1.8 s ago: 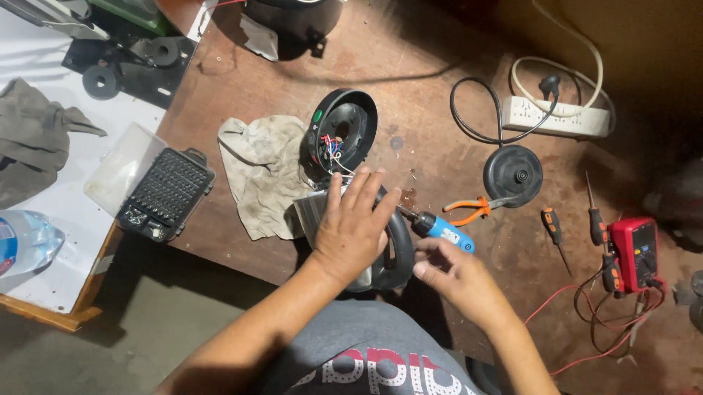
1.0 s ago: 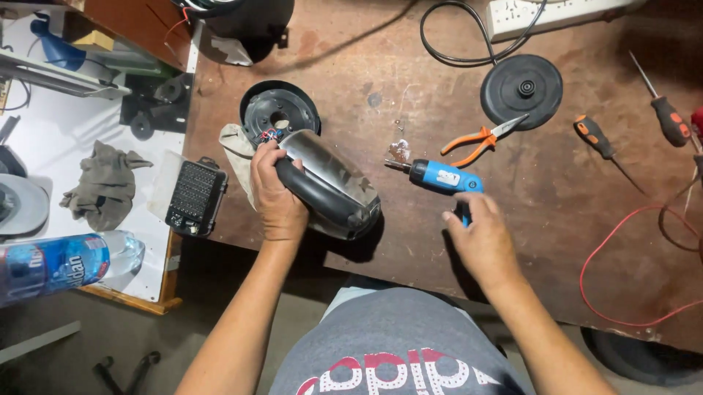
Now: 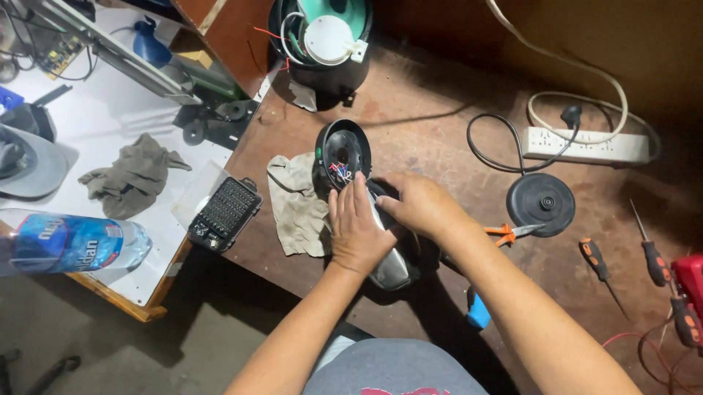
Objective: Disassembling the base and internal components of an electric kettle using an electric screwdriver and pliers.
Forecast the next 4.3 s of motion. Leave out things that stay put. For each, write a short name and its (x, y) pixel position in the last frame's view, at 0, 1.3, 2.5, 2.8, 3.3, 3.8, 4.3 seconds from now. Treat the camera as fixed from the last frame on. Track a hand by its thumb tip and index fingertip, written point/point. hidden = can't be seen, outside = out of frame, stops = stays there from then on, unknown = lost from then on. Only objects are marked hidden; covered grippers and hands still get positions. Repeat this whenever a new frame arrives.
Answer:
stainless steel kettle body: (382, 239) (390, 244) (382, 237) (373, 232) (369, 231) (375, 235) (371, 238)
black kettle bottom cover: (342, 156) (347, 156) (361, 182) stops
black handle cover with lid: (404, 230) (436, 233) (369, 242) (353, 250) (363, 250) (331, 272) (272, 273)
small black switch lever: hidden hidden (343, 242) (326, 252) hidden hidden hidden
left hand: (394, 219)/(357, 174) (398, 224)/(376, 181) (371, 256)/(361, 254) (317, 264)/(301, 280) (376, 253)/(359, 208) (331, 274)/(347, 239) (267, 274)/(286, 233)
right hand: (378, 201)/(378, 181) (422, 236)/(438, 217) (416, 267)/(428, 238) (399, 272)/(417, 243) (406, 250)/(400, 231) (416, 251)/(405, 234) (380, 264)/(377, 246)

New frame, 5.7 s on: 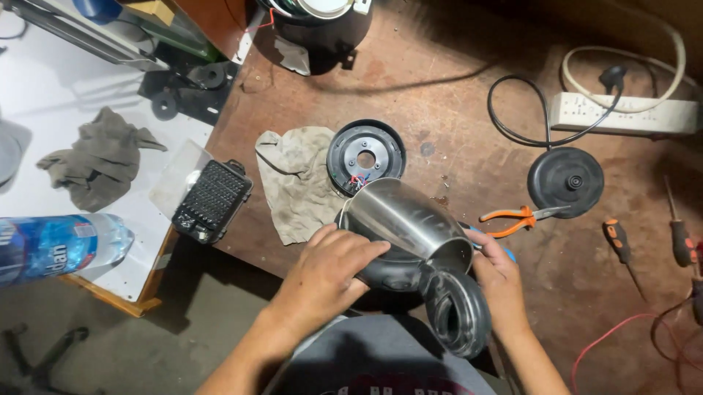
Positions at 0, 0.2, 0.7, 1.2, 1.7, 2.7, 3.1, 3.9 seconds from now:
stainless steel kettle body: (406, 228) (422, 212) (432, 209) (430, 205) (444, 188) (410, 205) (412, 210) (415, 212)
black handle cover with lid: (428, 287) (471, 224) (452, 175) (450, 176) (441, 148) (416, 229) (416, 241) (434, 239)
small black switch lever: hidden (435, 225) (457, 172) (452, 175) (432, 196) (392, 239) (390, 253) hidden
left hand: (370, 287)/(388, 247) (412, 248)/(417, 203) (437, 199)/(444, 159) (431, 204)/(430, 164) (387, 205)/(381, 167) (373, 267)/(367, 231) (342, 269)/(354, 247) (384, 276)/(372, 243)
right hand: (470, 252)/(458, 234) (479, 217)/(473, 204) (496, 200)/(493, 191) (459, 209)/(512, 180) (480, 162)/(511, 148) (453, 239)/(492, 207) (452, 260)/(486, 236) (449, 283)/(464, 240)

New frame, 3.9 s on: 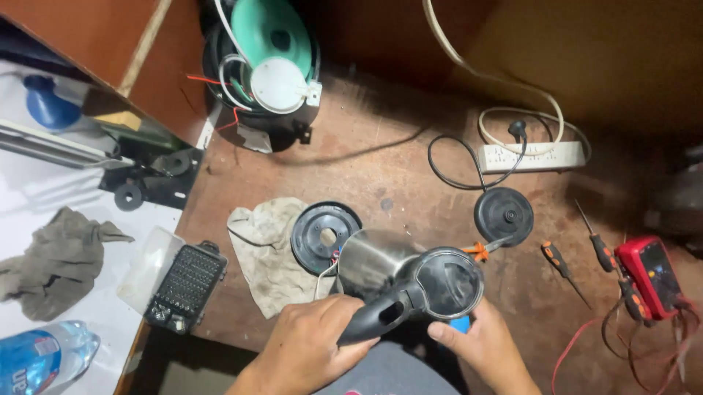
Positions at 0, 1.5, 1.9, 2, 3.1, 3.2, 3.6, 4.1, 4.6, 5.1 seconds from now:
stainless steel kettle body: (390, 269) (377, 256) (380, 257) (382, 261) (395, 246) (397, 246) (401, 257) (403, 251) (403, 252) (414, 248)
black handle cover with lid: (412, 296) (340, 131) stops
blue electric screwdriver: (459, 324) (459, 324) (459, 324) (459, 324) (459, 324) (459, 324) (459, 324) (459, 324) (459, 324) (452, 307)
black switch with white wires: hidden (375, 306) (379, 304) (380, 304) (412, 277) (414, 277) (430, 290) (434, 284) (435, 282) (439, 274)
left hand: (374, 334)/(359, 305) (369, 324)/(357, 304) (375, 321)/(363, 302) (375, 320)/(367, 298) (389, 291)/(412, 291) (392, 292)/(414, 291) (403, 310)/(416, 304) (413, 301)/(416, 300) (409, 291)/(432, 299) (439, 307)/(438, 266)
right hand: (430, 328)/(435, 285) (376, 265)/(375, 270) (423, 290)/(419, 292) (433, 284)/(435, 288) (429, 267)/(440, 244) (431, 269)/(437, 249) (435, 295)/(438, 262) (446, 288)/(447, 262) (452, 279)/(445, 261) (437, 308)/(465, 312)

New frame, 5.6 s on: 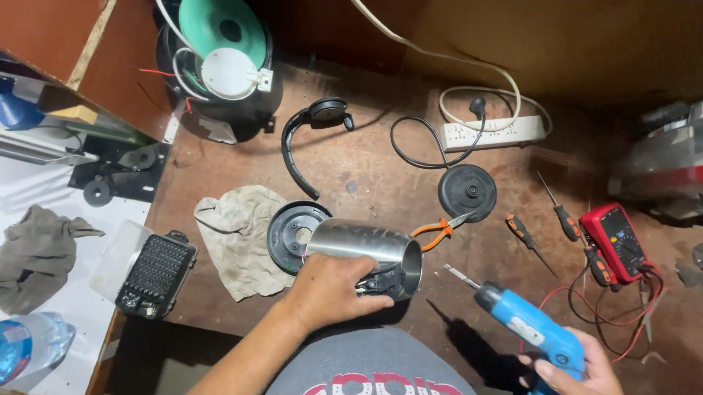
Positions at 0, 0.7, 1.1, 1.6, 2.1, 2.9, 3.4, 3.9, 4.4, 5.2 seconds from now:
stainless steel kettle body: (365, 255) (367, 276) (369, 273) stops
blue electric screwdriver: (529, 326) (466, 356) (473, 356) (471, 364) (477, 366) (481, 364) (482, 364) (483, 363) (486, 364) (506, 340)
black switch with white wires: (382, 283) (389, 313) (394, 312) (393, 306) (388, 309) (382, 313) (379, 313) (375, 311) (382, 308) (392, 297)
left hand: (388, 302)/(363, 278) (382, 330)/(371, 302) (388, 327)/(375, 303) (397, 324)/(379, 303) (400, 326)/(377, 304) (397, 330)/(376, 307) (396, 329)/(374, 307) (395, 329)/(374, 306) (392, 331)/(380, 297) (383, 319)/(378, 298)
right hand: (532, 365)/(537, 336) outside/(494, 336) outside/(504, 333) outside/(503, 338) outside/(506, 349) outside/(513, 349) outside/(517, 346) outside/(517, 347) (522, 357)/(498, 352) (516, 380)/(520, 329)

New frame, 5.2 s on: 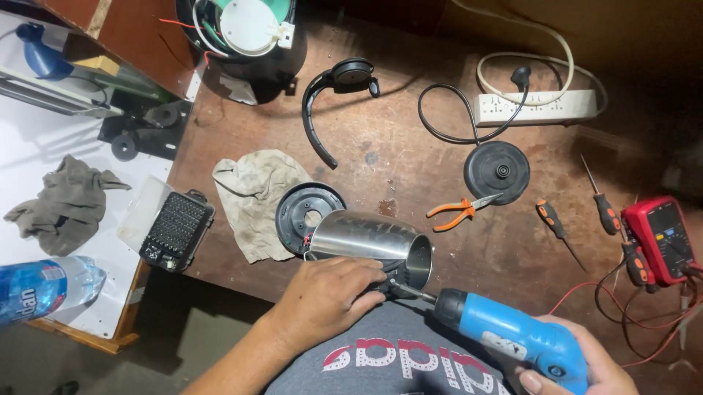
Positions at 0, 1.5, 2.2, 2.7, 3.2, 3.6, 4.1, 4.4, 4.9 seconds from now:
stainless steel kettle body: (371, 247) (355, 248) (390, 254) (457, 261) (420, 259) (367, 243) (357, 249) (348, 261) (344, 266)
black kettle bottom cover: (310, 217) (310, 217) (310, 217) (357, 191) (340, 184) (332, 169) (316, 195) (315, 203) (303, 216)
blue electric screwdriver: (514, 334) (452, 220) stops
black switch with white wires: (390, 281) (373, 275) (260, 157) (301, 100) (362, 133) stops
left hand: (385, 299)/(381, 277) (344, 293)/(337, 290) (229, 179)/(237, 186) (271, 117)/(278, 116) (353, 241)/(358, 226) (343, 250)/(346, 208) (331, 279)/(338, 226) (320, 285)/(328, 243) (322, 295)/(326, 257)
right hand: (518, 374)/(531, 324) (379, 295)/(402, 299) (426, 285)/(445, 301) (509, 292)/(499, 293) (482, 298)/(467, 293) (403, 271)/(388, 254) (362, 258)/(361, 249) (380, 260)/(380, 254) (382, 267)/(407, 227)

